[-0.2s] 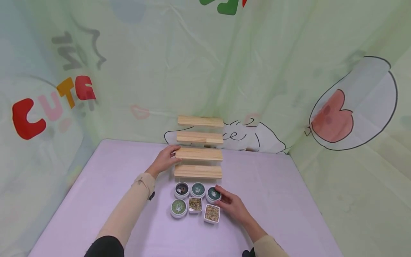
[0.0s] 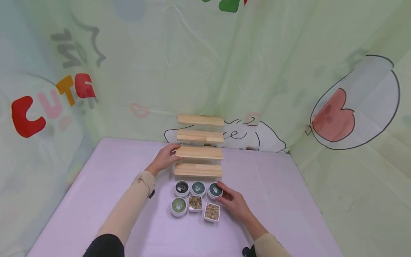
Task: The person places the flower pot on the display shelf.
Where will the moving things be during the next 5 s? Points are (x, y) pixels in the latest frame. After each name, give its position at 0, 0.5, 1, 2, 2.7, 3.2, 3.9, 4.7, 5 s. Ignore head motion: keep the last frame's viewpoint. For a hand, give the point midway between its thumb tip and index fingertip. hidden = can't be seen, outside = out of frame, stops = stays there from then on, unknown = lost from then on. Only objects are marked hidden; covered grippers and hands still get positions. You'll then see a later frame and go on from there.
round white pot with dark teal top: (215, 191) (215, 171) (207, 155) (198, 132) (197, 129) (195, 120) (193, 117) stops
right hand: (225, 190) (225, 171) (218, 155) (209, 132) (207, 127) (205, 118) (204, 115) (202, 112) (202, 111)

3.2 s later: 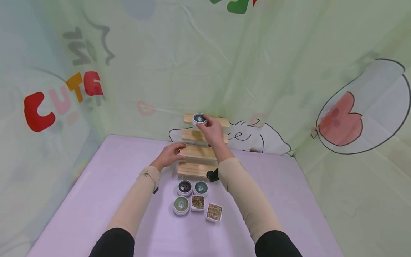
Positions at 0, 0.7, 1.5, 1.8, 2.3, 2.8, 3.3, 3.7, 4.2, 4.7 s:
right hand: (210, 119) (209, 115) (207, 112) (207, 111) (216, 116) (220, 139) (227, 170) (229, 193) (225, 204) (221, 206)

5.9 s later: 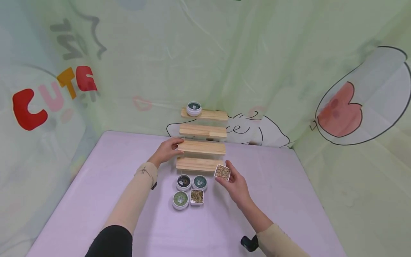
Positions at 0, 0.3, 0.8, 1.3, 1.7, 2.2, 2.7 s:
square white pot with light pebbles: (222, 173) (223, 165) (224, 151) (221, 140) (219, 129) (218, 117) (218, 114)
right hand: (231, 169) (231, 160) (233, 147) (231, 135) (230, 124) (229, 113) (228, 109)

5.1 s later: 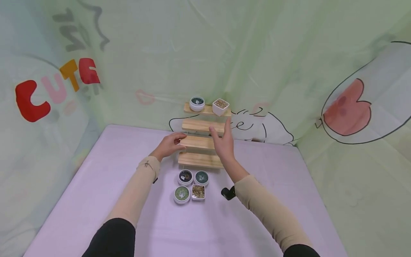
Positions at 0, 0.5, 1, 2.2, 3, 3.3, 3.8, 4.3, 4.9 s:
square white pot with brown pebbles: (198, 193) (198, 193) (198, 193) (199, 192) (201, 191) (203, 191) (207, 189) (209, 176) (209, 156)
right hand: (230, 122) (222, 145) (217, 168) (213, 179) (211, 183) (213, 184) (218, 182) (219, 170) (219, 150)

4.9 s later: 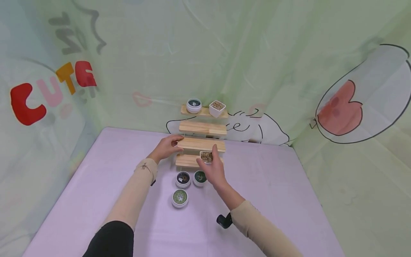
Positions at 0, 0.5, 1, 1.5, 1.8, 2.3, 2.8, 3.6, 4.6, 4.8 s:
square white pot with brown pebbles: (206, 157) (203, 143) (201, 135) (198, 129) (199, 128) (198, 125) (196, 123) stops
right hand: (216, 151) (213, 138) (211, 129) (209, 124) (210, 123) (210, 121) (207, 118) stops

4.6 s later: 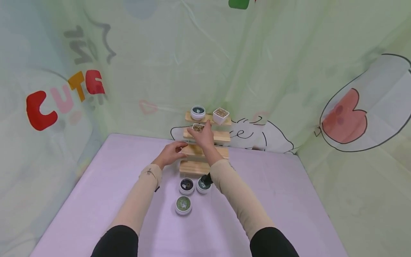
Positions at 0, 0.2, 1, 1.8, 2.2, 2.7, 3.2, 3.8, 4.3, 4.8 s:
right hand: (209, 124) (209, 125) (215, 149) (218, 176) (218, 183) (216, 182) stops

